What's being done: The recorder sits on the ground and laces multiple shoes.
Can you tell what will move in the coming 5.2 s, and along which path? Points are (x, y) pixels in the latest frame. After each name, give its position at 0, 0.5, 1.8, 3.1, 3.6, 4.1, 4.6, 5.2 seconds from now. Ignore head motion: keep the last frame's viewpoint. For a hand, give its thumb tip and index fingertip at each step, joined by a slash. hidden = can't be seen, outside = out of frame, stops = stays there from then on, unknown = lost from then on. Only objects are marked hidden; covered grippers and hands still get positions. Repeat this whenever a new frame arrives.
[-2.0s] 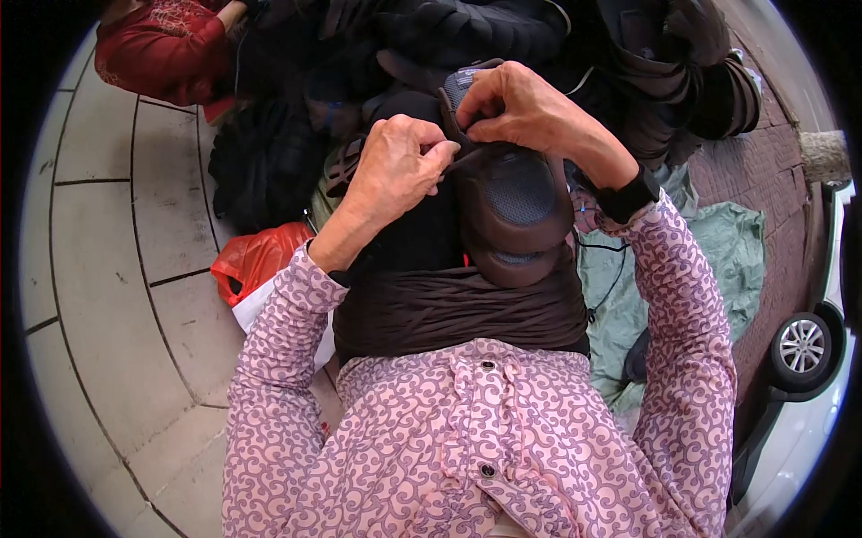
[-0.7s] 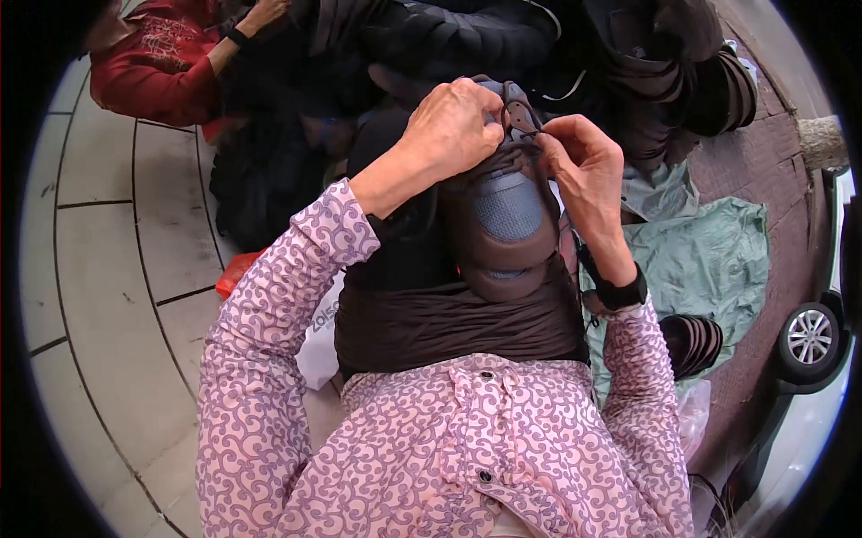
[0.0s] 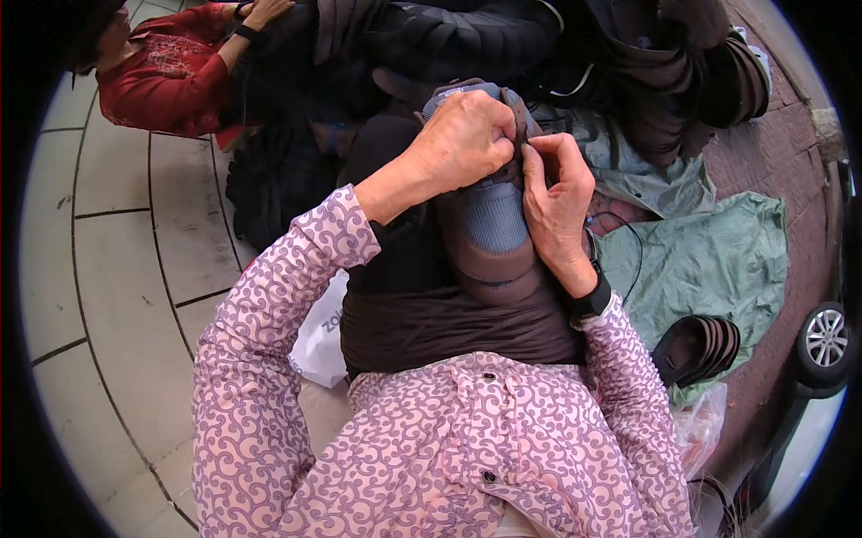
brown and blue sneaker: (490, 199) (479, 187) (507, 188) stops
brown shoelace: (504, 172) (466, 173) (521, 198) (498, 164) (514, 171) (494, 164) stops
left hand: (505, 140)/(501, 131) (349, 93)/(350, 94) (265, 168)/(265, 166) (474, 176)/(464, 165) (456, 182)/(459, 170) (450, 126)/(450, 109) (444, 122)/(438, 115) (428, 139)/(416, 134)
right hand: (525, 149)/(532, 148) (527, 150)/(533, 147) (529, 151)/(526, 136) (512, 125)/(512, 117) (689, 45)/(692, 46) (546, 130)/(534, 117) (530, 144)/(536, 138) (526, 148)/(529, 142)

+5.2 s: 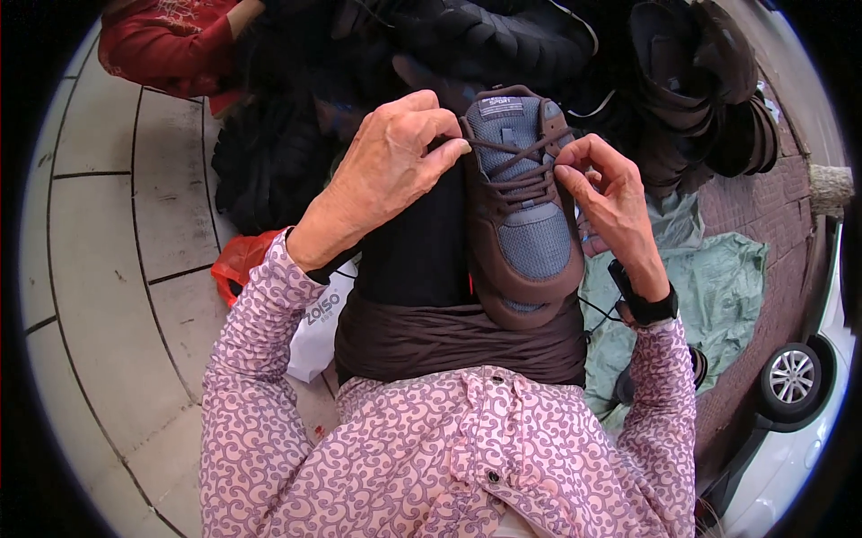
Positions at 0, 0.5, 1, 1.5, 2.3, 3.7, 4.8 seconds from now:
brown and blue sneaker: (523, 202) (526, 200) (525, 203) (527, 197) (517, 194) (534, 197) (540, 207)
brown shoelace: (520, 183) (520, 181) (518, 180) (525, 177) (529, 182) (528, 177) (495, 163)
left hand: (463, 145)/(450, 137) (468, 131)/(448, 130) (419, 130)/(410, 135) (502, 153)/(504, 135) (227, 359)/(236, 370) (458, 138)/(457, 147) (482, 159)/(471, 157)
right hand: (557, 172)/(561, 167) (550, 159)/(544, 140) (553, 139)/(551, 126) (686, 59)/(663, 33) (646, 154)/(638, 147) (574, 142)/(579, 143) (508, 160)/(498, 141)

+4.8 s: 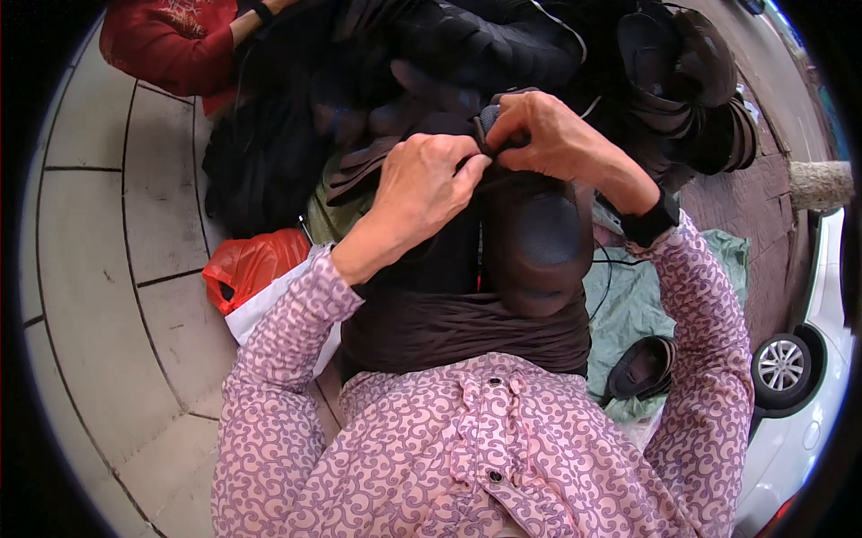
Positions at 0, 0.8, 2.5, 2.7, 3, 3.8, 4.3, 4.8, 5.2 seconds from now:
brown shoelace: (493, 161) (535, 175) (518, 186) (517, 188) (521, 189) (520, 175) (513, 176) (518, 170) (509, 172)
left hand: (480, 157)/(469, 156) (535, 122)/(532, 118) (299, 138)/(301, 134) (300, 143)/(302, 140) (263, 131)/(263, 128) (495, 192)/(483, 215) (467, 162)/(474, 156) (474, 86)/(489, 102) (356, 65)/(385, 73)
right hand: (504, 159)/(494, 141) (578, 143)/(579, 136) (593, 165)/(598, 143) (548, 180)/(559, 168) (548, 162)/(556, 155) (543, 152)/(541, 143) (645, 82)/(646, 80) (587, 53)/(588, 42) (517, 128)/(518, 121)

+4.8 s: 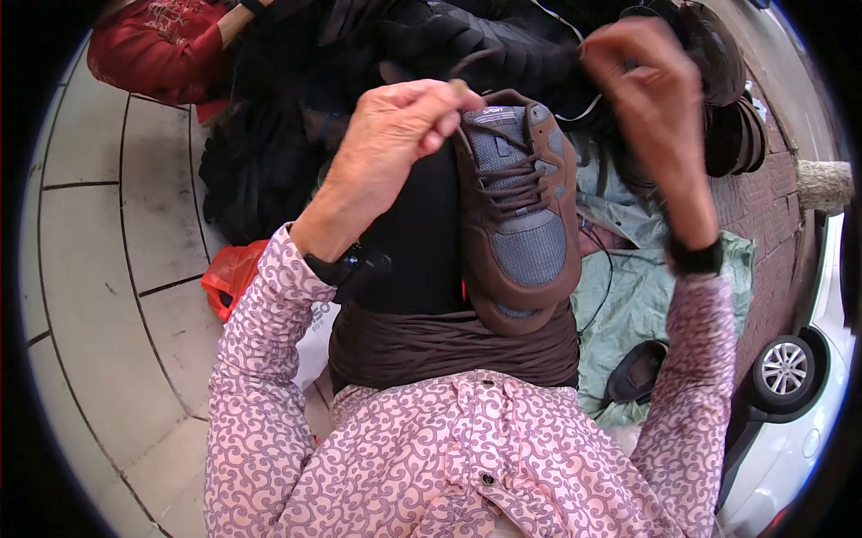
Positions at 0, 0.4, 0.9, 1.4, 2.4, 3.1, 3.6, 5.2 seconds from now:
brown and blue sneaker: (519, 204) (518, 209) (524, 199) (524, 199) (530, 199) (533, 199) (509, 232) (527, 213)
brown shoelace: (510, 183) (503, 183) (511, 180) (517, 175) (515, 180) (518, 169) (423, 154) (525, 198)
left hand: (462, 96)/(480, 112) (342, 77)/(372, 82) (212, 77)/(234, 68) (166, 99)/(183, 84) (235, 206)/(251, 191) (262, 236)/(267, 217) (312, 204)/(327, 199) (491, 158)/(481, 166)
right hand: (584, 56)/(585, 44) (511, 136)/(513, 129) (691, 50)/(647, 23) (754, 92)/(733, 73) (542, 141)/(541, 134) (527, 132)/(514, 117) (459, 170)/(456, 157) (319, 504)/(317, 485)

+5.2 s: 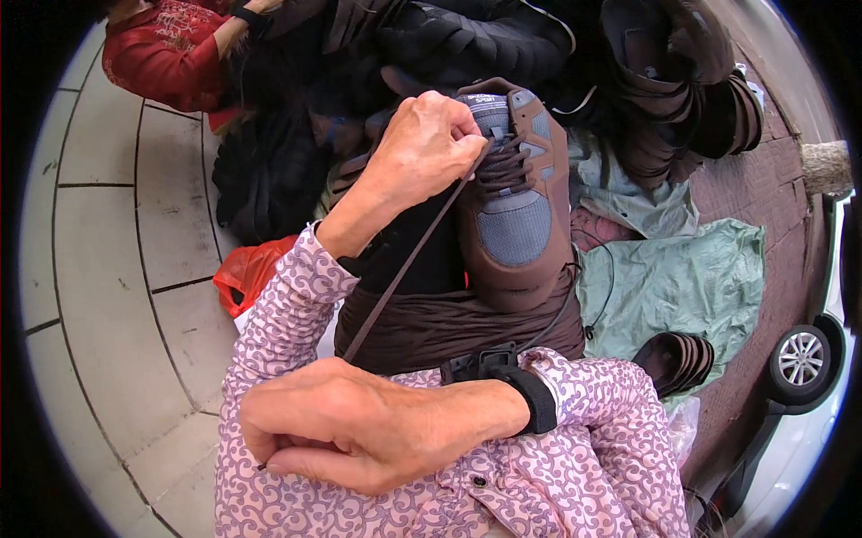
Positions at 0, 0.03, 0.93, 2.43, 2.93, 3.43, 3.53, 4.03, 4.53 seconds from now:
left hand: (476, 142)/(468, 152) (475, 140)/(468, 149) (479, 130)/(470, 126) (480, 128)/(469, 137) (484, 121)/(484, 107) (487, 119)/(487, 103) (487, 116)/(487, 102) (477, 118)/(486, 103) (473, 126)/(478, 104)
right hand: (291, 473)/(291, 452) (292, 473)/(290, 452) (288, 430)/(286, 409) (306, 412)/(306, 397) (315, 381)/(314, 366) (521, 110)/(509, 98) (516, 112)/(501, 100) (510, 122)/(491, 111) (513, 126)/(492, 110)

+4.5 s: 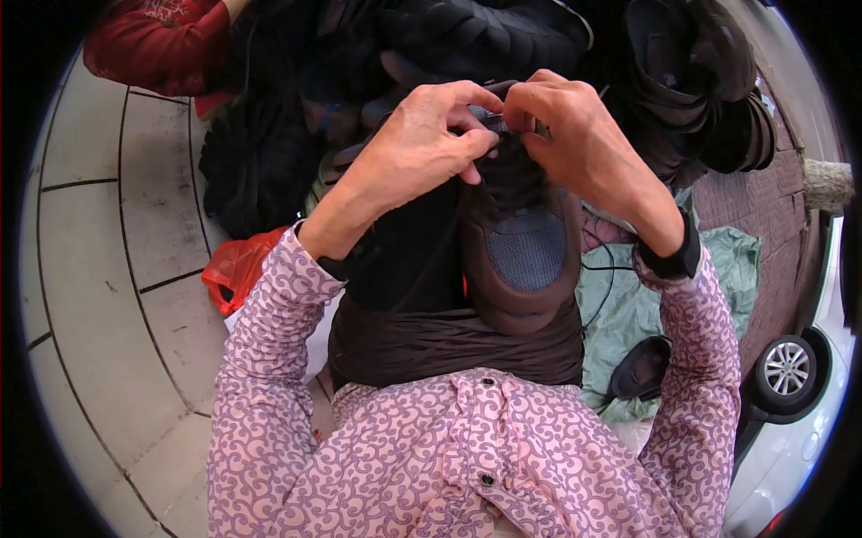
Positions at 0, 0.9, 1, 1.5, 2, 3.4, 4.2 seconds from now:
left hand: (489, 134)/(493, 108) (452, 158)/(461, 137) (452, 154)/(470, 127) (470, 168)/(471, 146) (475, 172)/(484, 151) (493, 124)/(502, 100) (485, 167)/(475, 151)
right hand: (532, 137)/(510, 118) (613, 110)/(616, 110) (670, 103)/(674, 101) (676, 130)/(676, 121) (537, 142)/(534, 128) (557, 155)/(557, 141) (535, 154)/(542, 151)

